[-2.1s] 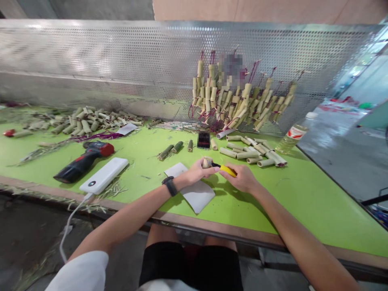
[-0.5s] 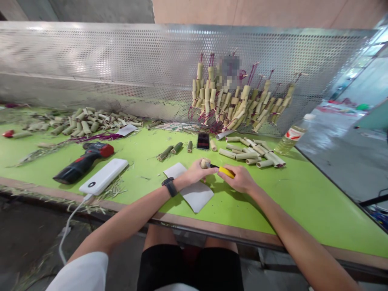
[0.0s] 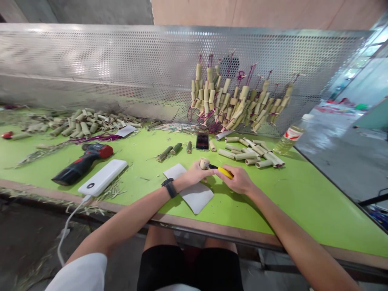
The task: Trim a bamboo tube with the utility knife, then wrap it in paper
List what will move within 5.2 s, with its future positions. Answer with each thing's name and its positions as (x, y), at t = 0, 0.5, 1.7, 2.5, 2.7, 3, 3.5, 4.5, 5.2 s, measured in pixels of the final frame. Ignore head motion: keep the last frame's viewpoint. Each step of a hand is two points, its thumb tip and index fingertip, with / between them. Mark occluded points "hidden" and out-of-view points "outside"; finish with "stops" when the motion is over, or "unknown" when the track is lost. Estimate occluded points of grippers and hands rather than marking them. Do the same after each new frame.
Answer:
yellow utility knife: (222, 171) (221, 171) (226, 163) (224, 166) (224, 166) (223, 168) (222, 170) (223, 166) (222, 169)
left hand: (222, 172)/(210, 169) (223, 171)/(213, 172) (216, 162)/(208, 168) (213, 159)/(206, 160) (217, 167)/(207, 159) (221, 171)/(208, 160) (221, 171)/(209, 162) (212, 157)/(206, 169) (214, 163)/(209, 166)
right hand: (216, 173)/(223, 179) (215, 172)/(219, 178) (221, 165)/(223, 167) (220, 168)/(221, 170) (220, 169)/(222, 171) (219, 170)/(223, 175) (217, 173)/(222, 178) (219, 168)/(220, 170) (218, 171)/(223, 176)

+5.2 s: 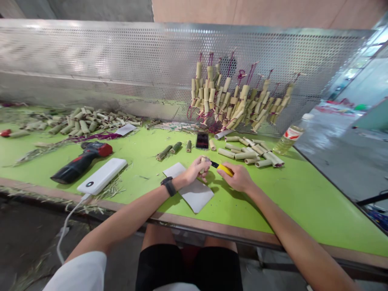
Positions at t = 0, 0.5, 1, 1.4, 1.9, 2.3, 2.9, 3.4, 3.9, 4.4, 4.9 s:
left hand: (214, 162)/(208, 165) (218, 168)/(205, 170) (217, 167)/(203, 166) (218, 168)/(206, 164) (218, 169)/(205, 170) (215, 166)/(202, 169) (214, 164)/(202, 166) (215, 169)/(205, 168) (217, 166)/(207, 167) (215, 163)/(201, 169) (218, 166)/(209, 165)

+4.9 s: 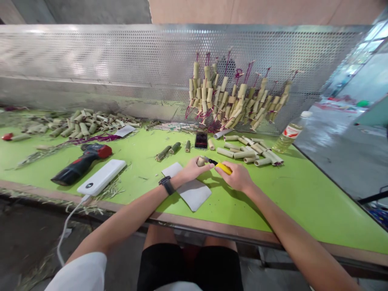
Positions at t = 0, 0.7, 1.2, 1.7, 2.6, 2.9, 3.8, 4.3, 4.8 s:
left hand: (216, 165)/(208, 164) (214, 164)/(202, 168) (212, 160)/(202, 171) (213, 160)/(205, 162) (217, 166)/(207, 162) (217, 166)/(207, 170) (217, 166)/(207, 165) (218, 167)/(207, 165) (217, 163)/(203, 169)

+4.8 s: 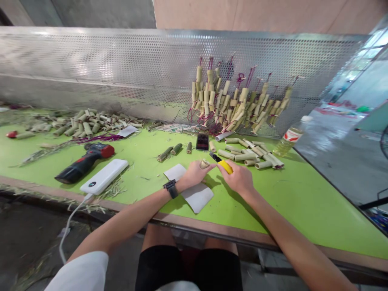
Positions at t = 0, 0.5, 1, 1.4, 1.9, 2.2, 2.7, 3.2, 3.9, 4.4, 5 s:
yellow utility knife: (222, 163) (220, 170) (219, 170) (224, 165) (220, 171) (220, 171) (219, 170) (219, 166) (220, 167) (219, 170) (220, 170)
right hand: (219, 165)/(224, 170) (215, 172)/(220, 177) (215, 172)/(218, 178) (219, 166)/(225, 173) (214, 172)/(220, 179) (215, 172)/(221, 180) (214, 171)/(220, 175) (216, 168)/(220, 169) (215, 169)/(222, 176) (215, 171)/(221, 178) (214, 172)/(219, 179)

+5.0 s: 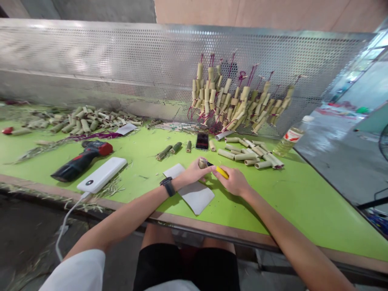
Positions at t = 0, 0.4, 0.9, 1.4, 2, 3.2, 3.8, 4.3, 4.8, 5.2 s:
yellow utility knife: (219, 170) (218, 172) (218, 171) (219, 170) (223, 163) (218, 169) (219, 169) (220, 166) (219, 170) (219, 171)
right hand: (214, 171)/(218, 178) (212, 174)/(218, 180) (213, 172)/(218, 177) (213, 170)/(218, 173) (219, 164)/(222, 171) (213, 171)/(220, 178) (213, 172)/(221, 179) (215, 167)/(220, 175) (213, 172)/(217, 179) (213, 172)/(219, 179)

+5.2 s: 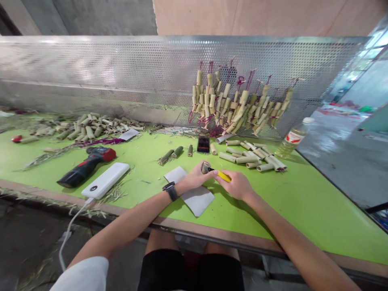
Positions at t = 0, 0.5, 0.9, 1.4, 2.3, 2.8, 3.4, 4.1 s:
yellow utility knife: (221, 175) (219, 173) (224, 167) (221, 172) (222, 168) (219, 173) (220, 170) (219, 175)
right hand: (215, 176)/(221, 183) (214, 175)/(219, 179) (220, 168)/(227, 176) (215, 174)/(222, 181) (217, 170)/(223, 179) (213, 174)/(218, 182) (215, 171)/(221, 180) (212, 175)/(216, 183)

